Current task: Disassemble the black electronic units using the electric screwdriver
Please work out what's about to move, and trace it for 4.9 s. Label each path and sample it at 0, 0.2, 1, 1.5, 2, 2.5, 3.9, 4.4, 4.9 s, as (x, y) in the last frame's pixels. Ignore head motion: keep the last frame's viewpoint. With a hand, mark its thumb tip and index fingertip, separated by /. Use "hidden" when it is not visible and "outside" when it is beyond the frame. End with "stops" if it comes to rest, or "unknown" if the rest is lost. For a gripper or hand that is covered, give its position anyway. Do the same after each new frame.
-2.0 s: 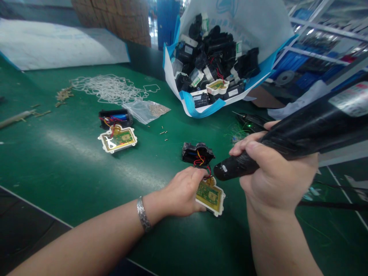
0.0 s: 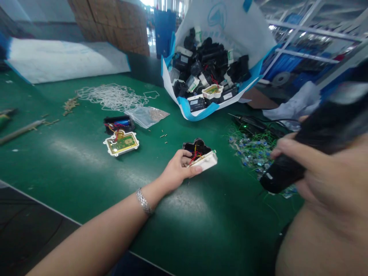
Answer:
black electric screwdriver: hidden (247, 163) (239, 169) (238, 170) (240, 173) (238, 170) (238, 169) (245, 179) (245, 179)
black electronic unit with wired white lid: (200, 157) (197, 154) (190, 134) (113, 104) (135, 129) (114, 126) stops
handful of small screws: (164, 136) (164, 136) (164, 136) (164, 136) (164, 136) hidden hidden hidden (174, 157)
left hand: (202, 167)/(192, 156) (192, 152)/(194, 152) (182, 124)/(192, 120) (85, 83)/(107, 81) (145, 139)/(144, 129) (164, 146)/(166, 135) (175, 140)/(172, 132) (176, 166)/(182, 156) (167, 141)/(177, 144)

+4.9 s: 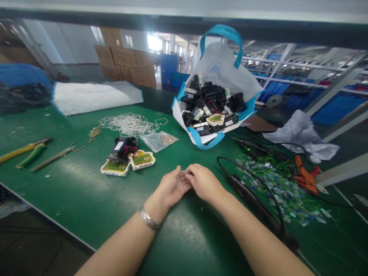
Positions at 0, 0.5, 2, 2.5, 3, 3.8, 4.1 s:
handful of small screws: (185, 181) (164, 169) (170, 170) (172, 170) (174, 170) (170, 170) (170, 170)
left hand: (180, 166)/(189, 170) (158, 158)/(167, 157) (166, 158)/(169, 157) unknown
right hand: (189, 174)/(188, 175) (179, 185)/(178, 179) unknown

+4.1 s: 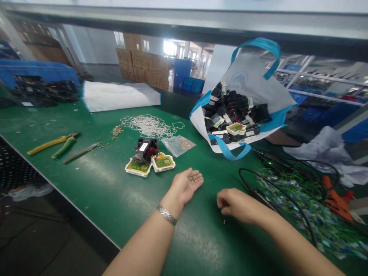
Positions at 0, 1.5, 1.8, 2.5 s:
small clear plastic bag of screws: (179, 145) (169, 135) (181, 144) (223, 173)
handful of small screws: (193, 178) hidden hidden (182, 168)
right hand: (222, 207)/(219, 207) (178, 136)/(172, 137) unknown

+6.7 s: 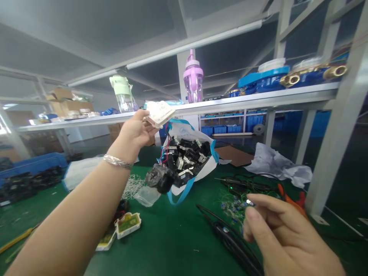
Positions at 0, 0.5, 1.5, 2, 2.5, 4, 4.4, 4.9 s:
black electric screwdriver: (235, 245) (235, 245) (235, 245) (235, 245) (235, 245) (239, 194) (199, 206) (199, 208)
black electronic unit with wired white lid: (160, 123) (167, 207) (205, 267) (207, 270) (206, 271) outside outside outside
left hand: (149, 114)/(152, 112) (151, 193)/(153, 193) outside/(190, 270) outside outside (181, 264)/(188, 232) (184, 262)/(188, 230) (184, 263)/(187, 230)

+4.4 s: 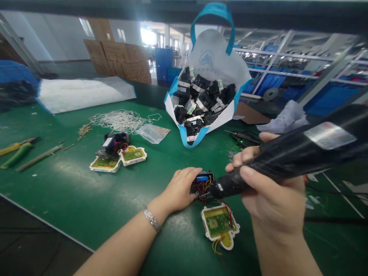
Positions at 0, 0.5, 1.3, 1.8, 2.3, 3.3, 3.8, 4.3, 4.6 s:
black electric screwdriver: (293, 153) (262, 156) (251, 151) (264, 156) (265, 179) (266, 207) stops
thin white rubber gasket: hidden hidden hidden hidden hidden (226, 227) (220, 237) (228, 251) (226, 238)
left hand: (195, 192)/(203, 171) (195, 193)/(203, 171) (195, 196)/(199, 183) (196, 192)/(196, 192) (206, 190)/(207, 183) (226, 245)/(221, 222) (207, 233)/(196, 240) (210, 247)/(201, 220) (214, 233)/(204, 215)
right hand: (243, 168)/(263, 137) (223, 165)/(244, 142) (231, 154)/(246, 144) (248, 154)/(259, 145) unknown

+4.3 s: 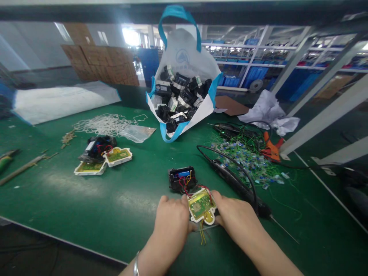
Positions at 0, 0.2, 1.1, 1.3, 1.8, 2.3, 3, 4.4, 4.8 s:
black electric screwdriver: (239, 186) (239, 186) (239, 186) (239, 186) (239, 186) (239, 186) (239, 186) (234, 180) (233, 180)
black electronic unit with wired white lid: (195, 198) (196, 194) (180, 183) (175, 188) (181, 195) (178, 200) (178, 200) (186, 205) (187, 193)
thin white rubber gasket: (208, 227) (206, 217) (201, 186) (208, 184) (231, 198) (223, 208) (131, 125) hidden hidden
left hand: (193, 226)/(185, 205) (197, 214)/(188, 200) (169, 181)/(171, 181) (165, 178)/(169, 180) (174, 197)/(171, 187) (218, 222)/(227, 211) (138, 139)/(136, 127) (183, 210)/(183, 200) (175, 189)/(185, 193)
right hand: (217, 215)/(213, 200) (211, 214)/(209, 196) (210, 196)/(210, 198) (220, 189)/(215, 183) (232, 186)/(230, 183) (226, 205)/(226, 198) (224, 182)/(226, 171) (238, 187)/(239, 179) (237, 188)/(240, 180)

